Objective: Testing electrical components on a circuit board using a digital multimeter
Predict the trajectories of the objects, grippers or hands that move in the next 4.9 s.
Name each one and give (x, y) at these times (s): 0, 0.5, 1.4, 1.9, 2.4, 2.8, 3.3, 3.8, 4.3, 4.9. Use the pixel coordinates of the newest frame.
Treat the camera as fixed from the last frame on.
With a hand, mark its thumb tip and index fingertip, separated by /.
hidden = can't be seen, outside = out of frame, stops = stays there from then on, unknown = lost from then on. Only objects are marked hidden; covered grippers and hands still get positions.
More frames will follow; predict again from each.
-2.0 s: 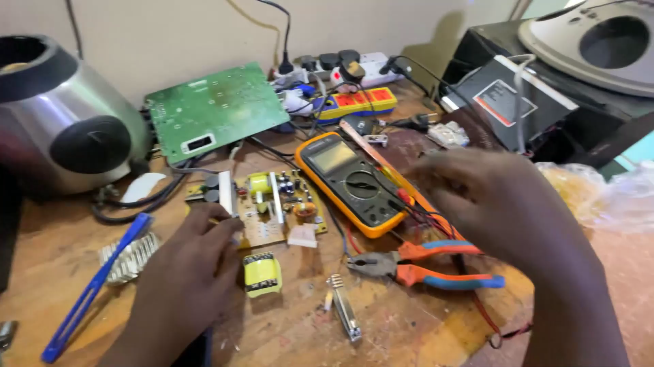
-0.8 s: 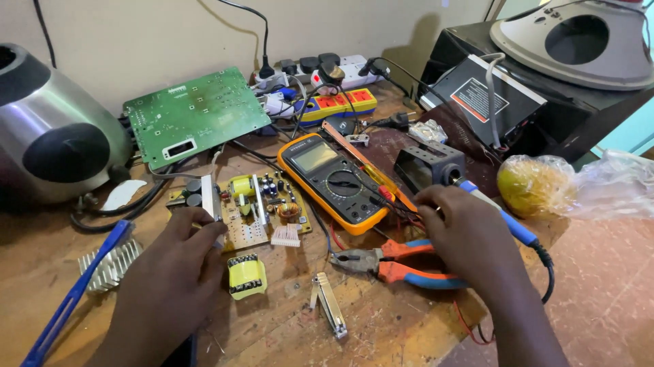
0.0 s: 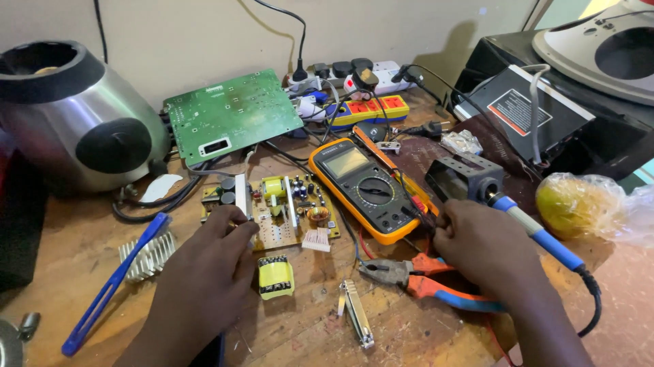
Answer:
red test lead clip: hidden hidden (279, 257) (341, 213) (387, 157) (387, 164) (382, 167) (391, 158) (390, 162) (387, 165)
black test lead clip: hidden hidden (288, 282) (282, 259) (283, 273) (270, 257) (252, 249) stops
orange digital multimeter: (367, 189) (361, 199) (355, 195) (355, 195) (361, 197) stops
left hand: (246, 253)/(252, 244) (247, 256)/(249, 249) (300, 259)/(316, 245) (276, 238)/(288, 237) (303, 276)/(307, 269) (289, 255)/(295, 255) (274, 247)/(282, 248) (277, 249)/(283, 254) stops
right hand: (444, 231)/(451, 239) (499, 178)/(497, 175) (276, 286)/(254, 213) (328, 220)/(318, 212) (378, 166)/(376, 163) (382, 170)/(382, 169) (379, 175)/(377, 170) (384, 161)/(384, 156) (385, 167)/(384, 169) (381, 170)/(389, 173)

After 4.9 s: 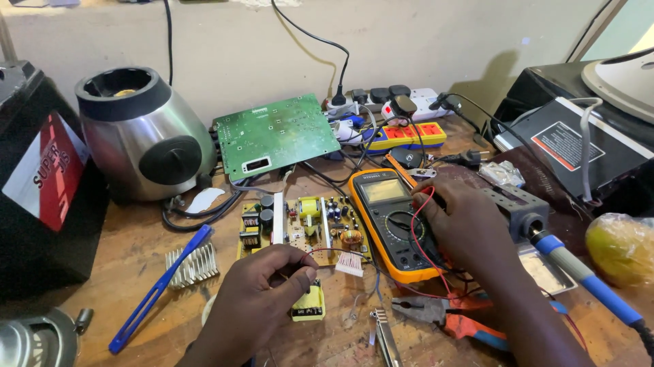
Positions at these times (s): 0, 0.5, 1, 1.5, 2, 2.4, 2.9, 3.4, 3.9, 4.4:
red test lead clip: (423, 193) (368, 213) (327, 234) (321, 259) (321, 253) (321, 256) (317, 259) (316, 262) (318, 259) (326, 257)
black test lead clip: (289, 270) (297, 275) (285, 265) (280, 272) (273, 265) (274, 266) (285, 268) (287, 271) (288, 271) (293, 271)
left hand: (312, 270)/(315, 278) (301, 262)/(308, 264) (298, 279)/(296, 259) (283, 283)/(293, 275) (285, 280)/(288, 272) (286, 281)/(287, 272) (298, 275)/(297, 269) (295, 279)/(296, 270) (297, 279)/(296, 269) (305, 278)/(305, 268)
right hand: (417, 197)/(425, 201) (357, 225)/(356, 217) (316, 247)/(316, 239) (323, 271)/(310, 268) (328, 272)/(313, 264) (331, 274)/(314, 270) (327, 273)/(313, 275) (317, 273)/(308, 274) (327, 274)/(310, 272) (332, 271)/(317, 271)

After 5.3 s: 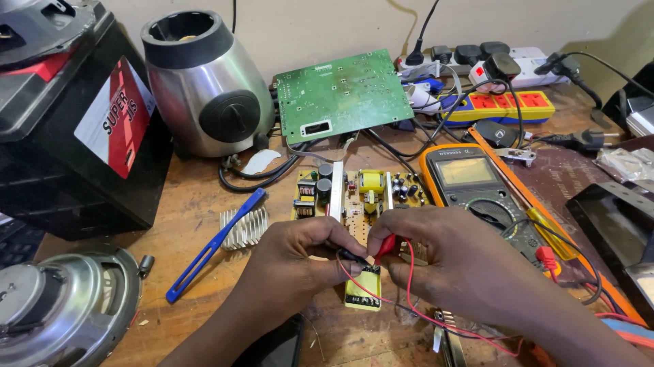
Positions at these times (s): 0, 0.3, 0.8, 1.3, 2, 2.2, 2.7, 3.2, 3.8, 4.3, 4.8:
red test lead clip: (386, 246) (390, 243) (390, 245) (390, 245) (390, 245) (389, 240) (382, 267) (377, 270) (374, 276) (374, 276) (375, 270)
black test lead clip: (350, 256) (353, 256) (352, 257) (352, 257) (352, 257) (349, 254) (334, 263) (337, 276) (337, 280) (338, 279) (342, 277)
left hand: (362, 266)/(362, 258) (362, 268)/(366, 256) (364, 270)/(368, 257) (363, 271)/(370, 259) (364, 269)/(368, 259) (360, 266)/(362, 256) (349, 282)/(351, 267) (346, 299)/(349, 283) (342, 302)/(350, 287) (345, 299)/(350, 282) (348, 298)/(351, 282)
right hand: (395, 266)/(375, 258) (401, 263)/(378, 257) (399, 263)/(379, 259) (396, 266)/(379, 261) (396, 266)/(378, 262) (398, 259)/(378, 252) (369, 286)/(371, 280) (375, 289)/(367, 278) (369, 295)/(365, 283) (370, 291)/(366, 285) (367, 286)/(368, 281)

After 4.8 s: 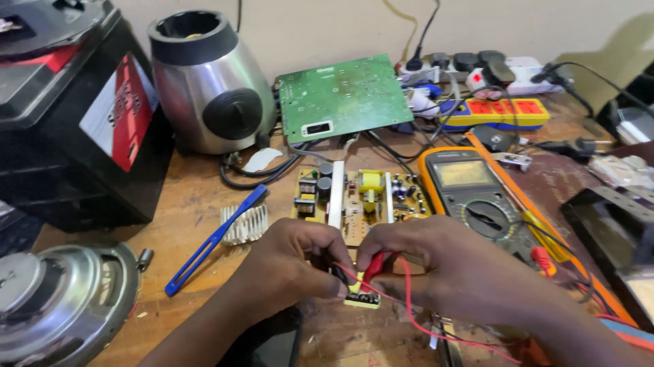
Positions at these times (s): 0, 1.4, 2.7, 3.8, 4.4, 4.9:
right hand: (365, 283)/(366, 278) (381, 294)/(368, 284) (373, 290)/(372, 282) (387, 291)/(374, 283) (386, 294)/(378, 286) (392, 295)/(374, 286)

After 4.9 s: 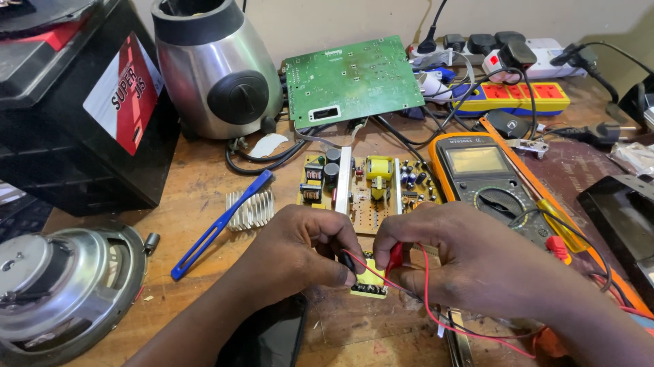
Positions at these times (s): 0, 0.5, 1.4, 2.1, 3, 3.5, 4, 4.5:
red test lead clip: (394, 257) (395, 257) (391, 230) (392, 233) stops
black test lead clip: (345, 261) (346, 261) (350, 237) (353, 239) stops
left hand: (354, 283)/(360, 269) (354, 283)/(359, 268) (360, 249)/(362, 236) (362, 252)/(366, 237) (367, 257)/(369, 243) stops
right hand: (402, 281)/(383, 272) (415, 285)/(387, 272) (393, 246)/(381, 245) (391, 246)/(380, 247) (392, 248)/(379, 246) (403, 251)/(384, 249) (401, 253)/(381, 251) (407, 257)/(382, 252)

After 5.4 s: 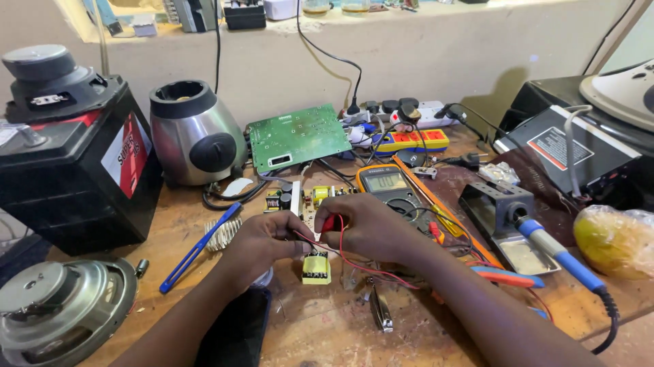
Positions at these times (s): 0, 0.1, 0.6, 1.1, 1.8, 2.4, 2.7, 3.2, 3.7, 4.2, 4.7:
red test lead clip: (327, 223) (327, 222) (326, 222) (322, 246) (323, 237) (324, 228) (320, 225) (314, 219) (320, 220) stops
black test lead clip: (300, 236) (302, 236) (301, 231) (295, 231) (285, 222) (284, 223) (291, 225) (295, 233) (295, 228) (295, 226) (294, 222)
small yellow transformer: (316, 267) (316, 267) (316, 267) (314, 265) (316, 232) (310, 247) stops
left hand: (310, 250)/(311, 239) (310, 250)/(310, 239) (308, 244)/(306, 233) (305, 241)/(305, 232) (301, 232)/(297, 224) (299, 233)/(298, 223) (307, 235)/(306, 223) (303, 245)/(306, 229) (300, 236)/(297, 225) (304, 235)/(302, 223) (303, 231)/(303, 221)
right hand: (328, 239)/(321, 234) (325, 236)/(320, 231) (320, 233)/(314, 227) (330, 281)/(320, 252) (324, 254)/(317, 226) (325, 245)/(308, 238) (319, 251)/(309, 230) (315, 212)/(307, 224) (316, 224)/(312, 226) stops

